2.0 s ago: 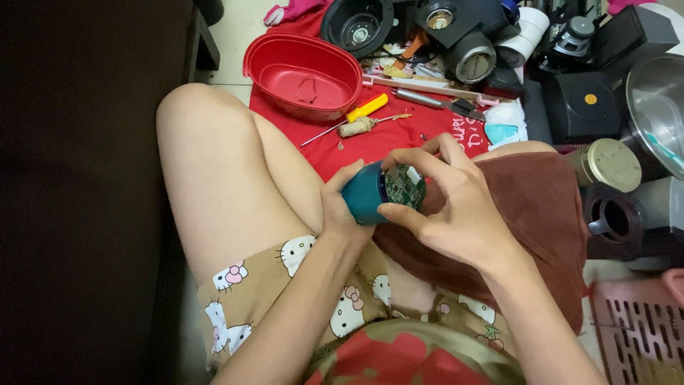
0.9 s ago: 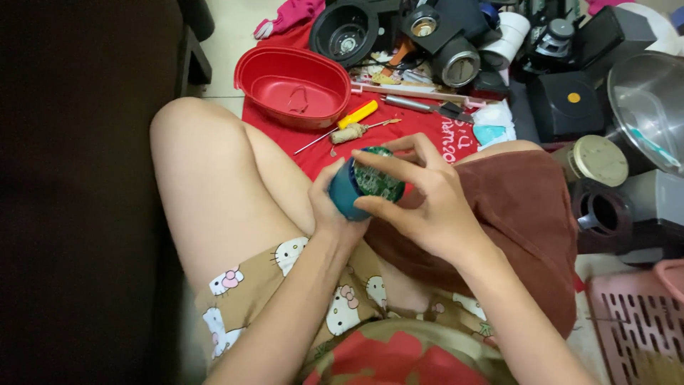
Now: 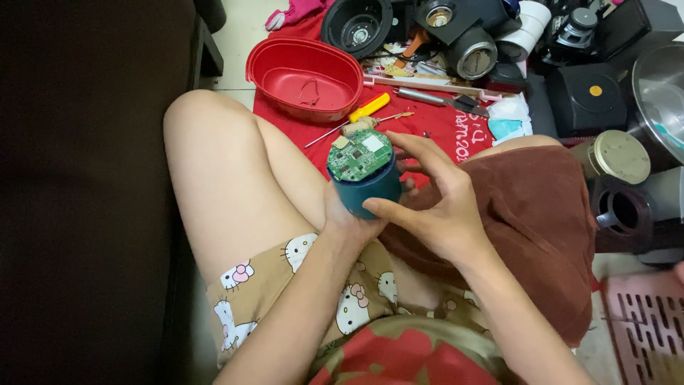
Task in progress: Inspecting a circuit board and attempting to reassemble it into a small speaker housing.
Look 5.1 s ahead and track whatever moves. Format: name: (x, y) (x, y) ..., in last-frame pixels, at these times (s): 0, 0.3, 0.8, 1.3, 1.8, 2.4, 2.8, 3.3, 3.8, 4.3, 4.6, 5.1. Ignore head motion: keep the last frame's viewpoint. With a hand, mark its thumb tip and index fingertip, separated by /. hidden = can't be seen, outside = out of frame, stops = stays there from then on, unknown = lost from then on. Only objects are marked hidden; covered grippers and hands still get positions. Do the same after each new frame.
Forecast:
teal cylindrical speaker housing: (367, 186) (370, 190) (370, 195) (370, 194) (376, 195) (375, 193) (376, 194) (379, 193) (378, 189) (382, 180) (384, 177) (393, 180)
round green circuit board: (359, 155) (359, 160) (357, 165) (348, 169) (356, 173) (345, 183) (346, 187) (357, 181) (379, 164) (396, 152) (403, 150) (423, 171)
left hand: (343, 160)/(370, 145) (344, 159)/(370, 145) (330, 182)/(347, 174) (331, 182)/(347, 176) (334, 185)/(350, 181) (334, 186)/(349, 184) (334, 187)/(347, 186) (347, 162)/(363, 163) (356, 155)/(373, 159) (357, 149)/(369, 153) (356, 149)/(371, 154) (376, 153)/(379, 159)
right hand: (369, 210)/(385, 136) (374, 209)/(386, 142) (364, 219)/(383, 146) (353, 227)/(375, 149) (361, 226)/(385, 153) (355, 233)/(401, 129) (358, 240)/(400, 138) (371, 231)/(406, 137) (395, 211)/(417, 139) (405, 187)/(419, 141) (397, 197)/(417, 144) (408, 208)/(425, 147)

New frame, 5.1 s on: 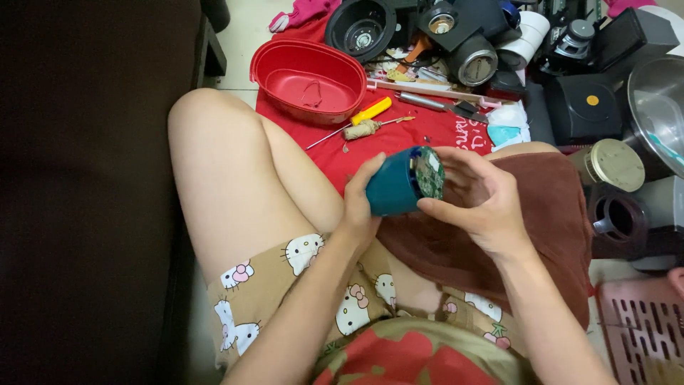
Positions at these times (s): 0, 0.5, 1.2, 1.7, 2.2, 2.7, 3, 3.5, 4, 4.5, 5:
round green circuit board: (429, 174) (460, 175) (432, 164) (418, 174) (417, 185) (415, 184) (414, 183) (429, 184) (421, 193) stops
left hand: (381, 155)/(383, 161) (381, 153)/(399, 159) (378, 188)/(389, 146) (374, 153)/(380, 158) (376, 164)/(392, 162) (375, 164)/(392, 159) (374, 164)/(387, 163) (378, 159)/(401, 161) (383, 163)/(403, 167) stops
right hand: (414, 211)/(431, 151) (439, 214)/(470, 137) (419, 169)/(436, 176) (392, 173)/(429, 185) (414, 221)/(415, 158) (407, 223)/(413, 149) (396, 210)/(419, 167) (427, 225)/(425, 158) (423, 237)/(417, 170) stops

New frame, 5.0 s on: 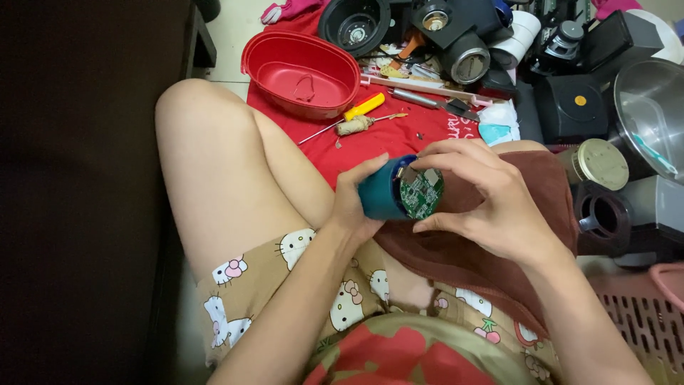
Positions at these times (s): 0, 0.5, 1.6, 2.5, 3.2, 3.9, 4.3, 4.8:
right hand: (418, 235)/(416, 169) (419, 237)/(412, 171) (411, 233)/(410, 155) (415, 226)/(412, 153) (409, 225)/(408, 157) (421, 232)/(408, 161) (422, 230)/(407, 160) (410, 216)/(421, 151)

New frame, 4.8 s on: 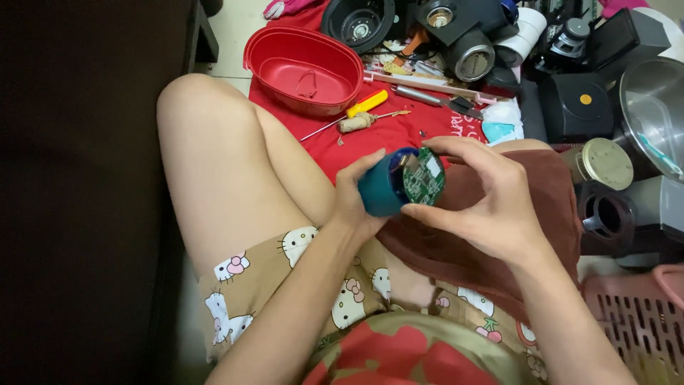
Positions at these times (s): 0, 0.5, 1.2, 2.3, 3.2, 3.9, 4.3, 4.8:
teal cylindrical speaker housing: (387, 184) (383, 182) (380, 181) (380, 182) (383, 174) (382, 168) (371, 162) (378, 169)
round green circuit board: (423, 176) (419, 174) (411, 173) (425, 166) (434, 161) (451, 154) (436, 153) (447, 158)
left hand: (376, 152)/(392, 155) (371, 154)/(393, 153) (368, 155)/(390, 156) (366, 154)/(393, 152) (362, 151)/(394, 147) (352, 137)/(368, 137) (336, 144)/(354, 140) (331, 144)/(359, 146)
right hand: (413, 214)/(425, 148) (402, 190)/(438, 165) (388, 191)/(434, 165) (411, 203)/(435, 136) (423, 195)/(446, 136) (462, 167)/(444, 156) (440, 174)/(443, 153) (459, 172)/(450, 157)

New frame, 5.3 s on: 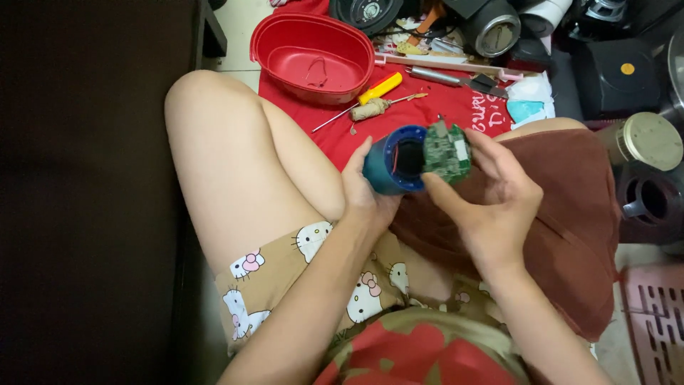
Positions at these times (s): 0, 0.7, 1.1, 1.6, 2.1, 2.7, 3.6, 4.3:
round green circuit board: (447, 153) (417, 164) (418, 167) (420, 166) (415, 164) (418, 161) (409, 159) (409, 163)
right hand: (429, 183)/(463, 133) (396, 188)/(432, 140) (398, 191)/(431, 140) (400, 191)/(433, 139) (394, 193)/(427, 135) (399, 191)/(432, 134) (390, 187)/(429, 138) (393, 189)/(428, 140)

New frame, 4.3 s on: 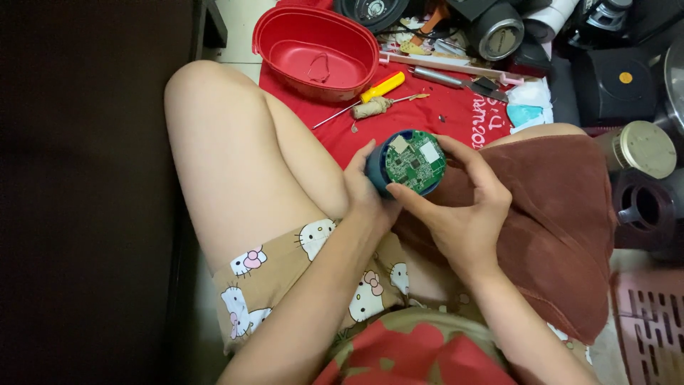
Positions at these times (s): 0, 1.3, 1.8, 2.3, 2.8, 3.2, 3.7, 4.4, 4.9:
round green circuit board: (415, 161) (418, 164) (417, 161) (415, 160) (419, 160) (412, 156) (412, 159) (422, 180) (425, 182)
left hand: (369, 146)/(390, 147) (368, 145)/(389, 146) (366, 147)/(386, 149) (368, 147)/(387, 147) (371, 145)/(390, 147) (375, 147)/(397, 141) (376, 144)/(396, 143) (372, 138)/(406, 128) (383, 129)/(411, 117)
right hand: (398, 188)/(435, 139) (403, 186)/(437, 151) (400, 185)/(435, 147) (399, 182)/(437, 144) (400, 183)/(438, 144) (392, 196)/(437, 133) (402, 186)/(433, 135) (416, 182)/(423, 141) (413, 184)/(429, 150)

